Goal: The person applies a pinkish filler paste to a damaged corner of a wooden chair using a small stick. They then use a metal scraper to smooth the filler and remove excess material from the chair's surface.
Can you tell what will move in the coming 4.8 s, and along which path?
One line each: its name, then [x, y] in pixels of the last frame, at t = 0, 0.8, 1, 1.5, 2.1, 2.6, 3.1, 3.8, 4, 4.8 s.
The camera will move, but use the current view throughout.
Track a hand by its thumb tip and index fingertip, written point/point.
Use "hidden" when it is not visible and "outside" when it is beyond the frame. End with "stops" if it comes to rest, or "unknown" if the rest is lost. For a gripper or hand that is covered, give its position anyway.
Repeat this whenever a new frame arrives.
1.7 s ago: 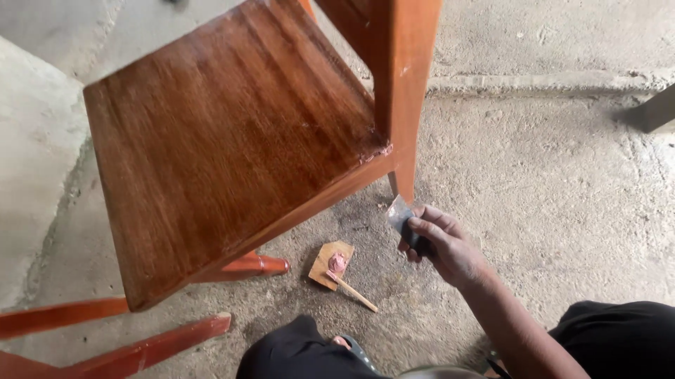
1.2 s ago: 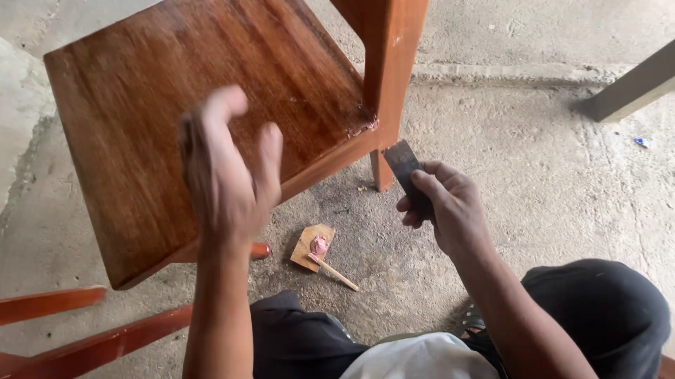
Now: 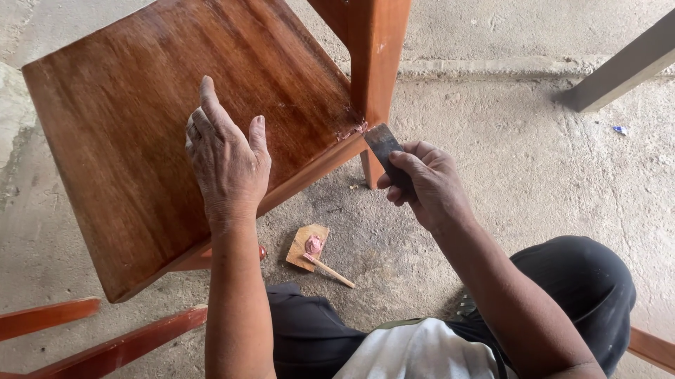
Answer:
metal scraper blade: [388, 154] [388, 149] [386, 148] [386, 146] [385, 143] [406, 140] [395, 148] [396, 144] [398, 141] [390, 151]
right hand: [398, 150]/[394, 153] [397, 144]/[394, 150] [396, 143]/[394, 148] [396, 141]/[394, 146] [398, 138]/[395, 144] [420, 139]/[416, 143] [406, 146]/[404, 151] [406, 143]/[404, 147] [412, 140]/[408, 144] [399, 166]/[398, 160]

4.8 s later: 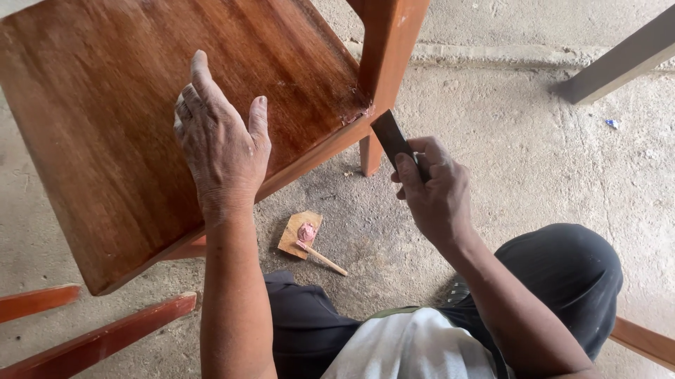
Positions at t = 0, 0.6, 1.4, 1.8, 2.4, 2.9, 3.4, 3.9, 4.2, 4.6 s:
metal scraper blade: [393, 140] [386, 127] [356, 115] [346, 120] [348, 109] [325, 118] [336, 107] [340, 107] [341, 104] [323, 109]
left hand: [262, 96]/[195, 53] [249, 86]/[175, 47] [252, 91]/[172, 53] [254, 92]/[172, 53] [254, 92]/[173, 54] [255, 90]/[179, 54] [247, 91]/[171, 55] [247, 98]/[166, 59] stops
right hand: [402, 155]/[401, 149] [395, 137]/[407, 144] [362, 118]/[368, 116] [352, 121]/[363, 121] [354, 110]/[360, 101] [330, 113]/[347, 122] [345, 100]/[358, 101] [351, 96]/[365, 94] [350, 94]/[361, 88] [326, 97]/[342, 94]

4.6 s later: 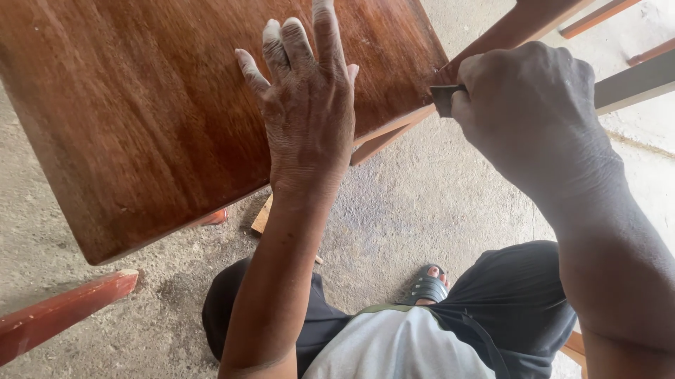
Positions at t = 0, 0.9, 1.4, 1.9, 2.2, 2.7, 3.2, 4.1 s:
metal scraper blade: [445, 100] [458, 95] [359, 215] [264, 254] [264, 251] [272, 233] [265, 233] [262, 224]
small wooden stick: [319, 260] [319, 260] [319, 260] [319, 260] [299, 227] [326, 210] [335, 196] [316, 193]
small wooden board with pink filler: [262, 218] [262, 218] [262, 218] [262, 218] [262, 218] [262, 218] [293, 201] [290, 203]
left hand: [360, 66]/outside [354, 75]/[316, 11] [283, 276]/[284, 270] [267, 255]/[281, 250] [269, 253]/[277, 246] [280, 238]/[285, 235] [280, 234]/[253, 234] [284, 237]/[251, 226]
right hand: [464, 88]/[470, 90] [483, 99]/[488, 82] [369, 202]/[359, 206] [295, 243]/[292, 250] [297, 244]/[302, 236] [308, 229]/[303, 242] [328, 214]/[320, 222] [303, 209]/[302, 213]

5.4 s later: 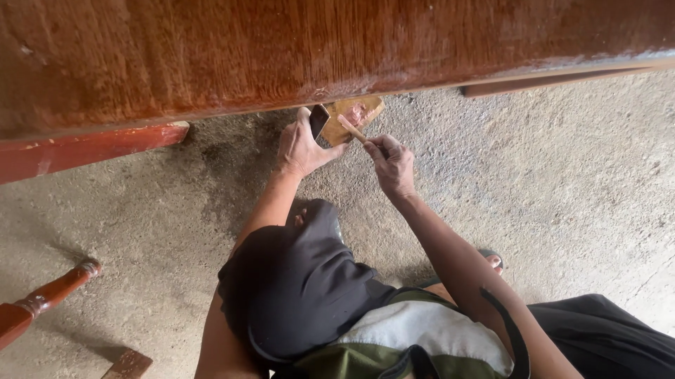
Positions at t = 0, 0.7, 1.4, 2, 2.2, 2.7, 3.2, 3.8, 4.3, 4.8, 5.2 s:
metal scraper blade: [317, 120] [314, 114] [330, 131] [341, 141] [337, 136] [345, 143] [348, 149] [351, 152] [356, 141] [356, 143] [362, 150]
small wooden stick: [355, 132] [366, 126] [389, 144] [386, 155] [389, 153] [393, 152] [393, 156] [388, 155] [398, 152] [393, 152] [390, 152]
small wooden board with pink filler: [349, 117] [347, 117] [353, 124] [374, 125] stops
left hand: [345, 147]/[313, 115] [345, 144]/[312, 114] [353, 150]/[315, 120] [349, 144]/[350, 134] [346, 142]/[343, 129] [353, 147]/[357, 138] [356, 154]/[355, 145] [359, 158]/[358, 152] [355, 147]/[348, 132] [357, 148]/[356, 146] [363, 157]/[364, 151]
right hand: [368, 146]/[369, 146] [382, 140]/[382, 142] [394, 161]/[394, 158] [398, 167]/[397, 168] [401, 166]/[399, 166] [406, 164]/[405, 161] [403, 168]/[403, 166] [398, 168]/[398, 164] [411, 166]/[406, 170] [401, 165]/[402, 167] [401, 166]/[401, 168]

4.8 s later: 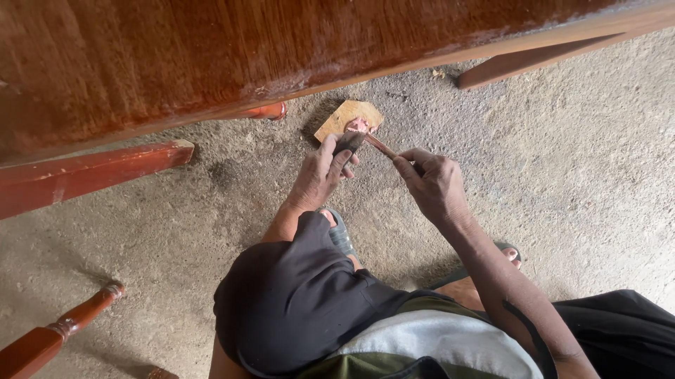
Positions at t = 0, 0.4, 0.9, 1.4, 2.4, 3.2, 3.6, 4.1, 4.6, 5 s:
metal scraper blade: [349, 143] [356, 150] [352, 150] [352, 149] [352, 165] [347, 175] [356, 176] [352, 192] [527, 236] outside
small wooden stick: [384, 148] [382, 149] [386, 144] [384, 152] [389, 127] [389, 132] [390, 132] [395, 138] stops
left hand: [350, 148]/[350, 146] [357, 157]/[359, 150] [353, 155]/[351, 156] [355, 154]/[351, 157] [352, 164]/[358, 161] [349, 170]/[356, 163] [356, 172]/[358, 164] [347, 167]/[352, 169] [294, 161]/[294, 139] [362, 25]/outside
right hand: [397, 161]/[399, 163] [397, 162]/[398, 164] [399, 159]/[398, 161] [398, 163]/[399, 165] [403, 134]/[400, 137] [401, 141]/[399, 134] [400, 145]/[403, 133] [360, 200]/[352, 197] [556, 240]/[528, 231] outside

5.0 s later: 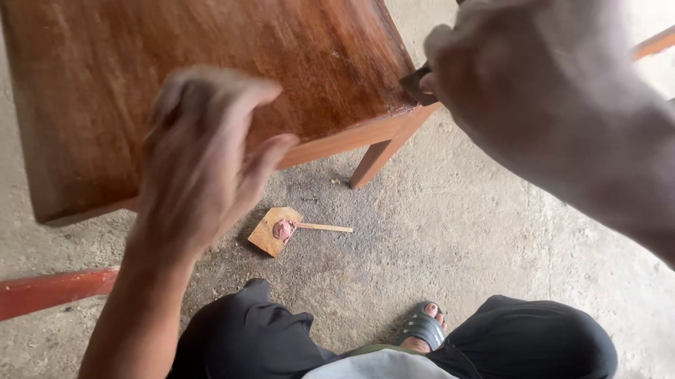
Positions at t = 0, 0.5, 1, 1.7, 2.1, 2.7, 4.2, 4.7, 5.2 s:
metal scraper blade: [418, 86] [413, 87] [414, 91] [422, 85] [405, 108] [414, 104] [605, 203] [600, 208] [603, 214]
left hand: [291, 149]/[264, 94] [319, 145]/[300, 43] [321, 146]/[302, 41] [322, 146]/[303, 41] [322, 147]/[302, 42] [322, 149]/[303, 43] [408, 264]/[395, 227] [414, 139]/[409, 128] [433, 139]/[405, 137]
right hand: [453, 105]/[448, 102] [441, 84]/[458, 70] [453, 76]/[456, 77] [445, 69]/[458, 58] [440, 92]/[456, 85] [437, 97]/[472, 94] [621, 206]/[623, 209] [613, 212]/[629, 210] [608, 217]/[623, 211]

